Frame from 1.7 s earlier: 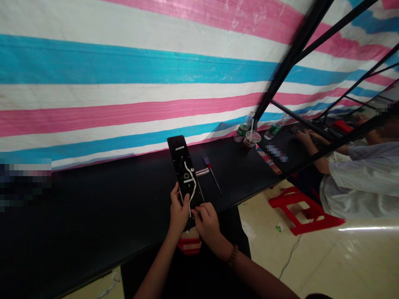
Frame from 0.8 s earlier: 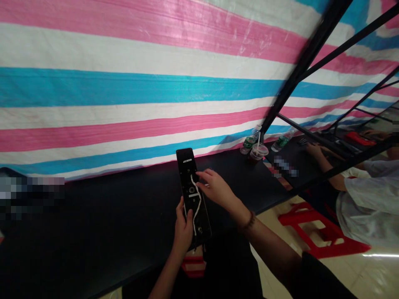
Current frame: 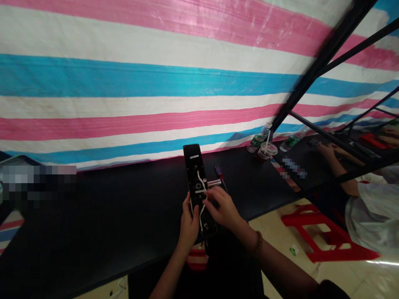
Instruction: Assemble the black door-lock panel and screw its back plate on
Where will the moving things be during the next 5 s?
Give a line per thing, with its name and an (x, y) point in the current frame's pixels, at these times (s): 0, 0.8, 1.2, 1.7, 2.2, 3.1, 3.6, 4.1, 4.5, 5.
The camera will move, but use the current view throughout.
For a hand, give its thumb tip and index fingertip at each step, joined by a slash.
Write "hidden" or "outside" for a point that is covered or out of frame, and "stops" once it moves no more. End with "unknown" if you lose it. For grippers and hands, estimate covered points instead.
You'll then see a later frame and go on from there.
screwdriver with red and purple handle: (221, 179) (221, 179) (221, 179) (228, 178) (250, 193) (254, 194) (248, 179) (227, 136) (221, 137) (218, 137)
small dark screw: hidden hidden hidden hidden (199, 214) (205, 216) (199, 189) (202, 140) hidden hidden
left hand: (196, 205)/(189, 194) (195, 206)/(189, 193) (170, 212)/(169, 204) (164, 211)/(164, 212) (197, 216)/(194, 215) (201, 220)/(204, 220) (191, 190)/(186, 177) (190, 148)/(182, 143) (190, 149)/(184, 145) (190, 149)/(184, 145)
right hand: (204, 203)/(202, 195) (205, 227)/(201, 225) (219, 209)/(218, 204) (226, 179)/(227, 184) (240, 198)/(236, 200) (249, 196)/(244, 198) (244, 178)/(239, 180) (221, 137)/(216, 140) (214, 139)/(209, 141) (209, 138)/(206, 141)

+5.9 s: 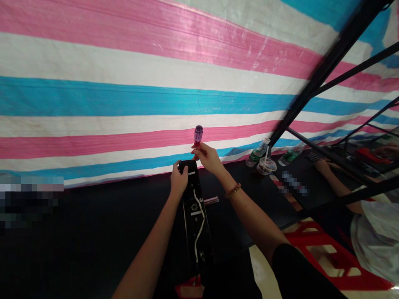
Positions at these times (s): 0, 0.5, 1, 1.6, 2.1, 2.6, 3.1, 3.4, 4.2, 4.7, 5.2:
screwdriver with red and purple handle: (196, 148) (201, 149) (201, 150) (202, 148) (198, 148) (213, 151) (254, 203) (248, 221) (249, 258) (256, 256) (242, 208)
small dark screw: hidden hidden hidden hidden hidden hidden hidden hidden (179, 244) (178, 258) (193, 202)
left hand: (186, 166)/(181, 160) (185, 166)/(180, 160) (184, 167)/(180, 159) (185, 167)/(181, 160) (185, 167)/(181, 160) (171, 173)/(171, 165) (160, 235)/(162, 232) (164, 226)/(163, 226) (176, 245)/(175, 242) (172, 260)/(174, 256) (187, 233)/(185, 219)
right hand: (193, 150)/(193, 150) (193, 150)/(196, 153) (195, 151)/(196, 154) (195, 150)/(196, 154) (195, 151)/(194, 153) (207, 153)/(206, 156) (242, 199)/(240, 200) (240, 218)/(235, 217) (233, 260)/(228, 252) (244, 256)/(235, 251) (224, 205)/(217, 204)

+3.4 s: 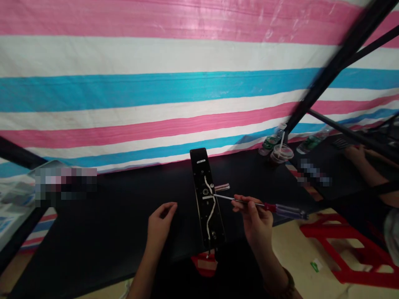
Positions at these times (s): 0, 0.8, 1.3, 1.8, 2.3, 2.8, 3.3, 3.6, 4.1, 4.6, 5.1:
screwdriver with red and purple handle: (257, 204) (256, 236) (261, 234) (251, 192) (214, 174) (199, 162) (201, 164) (205, 168) (206, 170) (204, 168) (199, 166)
small dark screw: hidden (190, 219) (189, 229) (202, 184) (193, 176) hidden hidden hidden hidden hidden hidden
left hand: (179, 205)/(178, 205) (187, 219)/(187, 217) (183, 229)/(186, 227) (199, 212)/(197, 200) (201, 210)/(197, 197) (201, 211)/(197, 197) (111, 191)/(109, 185) (69, 186)/(62, 178) (142, 195)/(144, 189) (197, 184)/(197, 172) (198, 185)/(197, 173)
right hand: (249, 201)/(244, 200) (240, 236)/(235, 230) (250, 233)/(241, 228) (232, 188)/(226, 188) (205, 175)/(201, 178) (191, 167)/(188, 166) (192, 171)/(193, 168) (195, 172)/(194, 173) (196, 173)/(196, 174) (193, 171)/(195, 172) (193, 172)/(194, 168)

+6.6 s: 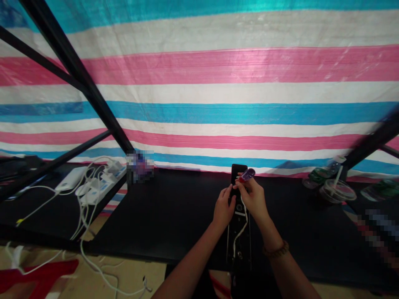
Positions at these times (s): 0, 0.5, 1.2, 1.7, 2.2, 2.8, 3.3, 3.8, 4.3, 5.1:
screwdriver with red and purple handle: (242, 179) (242, 180) (302, 213) (284, 220) stops
left hand: (233, 197)/(234, 185) (233, 197)/(233, 185) (235, 197)/(235, 185) (236, 197)/(236, 186) (235, 197)/(234, 186) (225, 206)/(231, 206) (226, 207)/(231, 208) (227, 207)/(231, 208) (228, 209)/(232, 207) (231, 211)/(232, 209)
right hand: (237, 182)/(236, 180) (239, 183)/(237, 182) (294, 206)/(292, 209) (282, 222)/(283, 220) stops

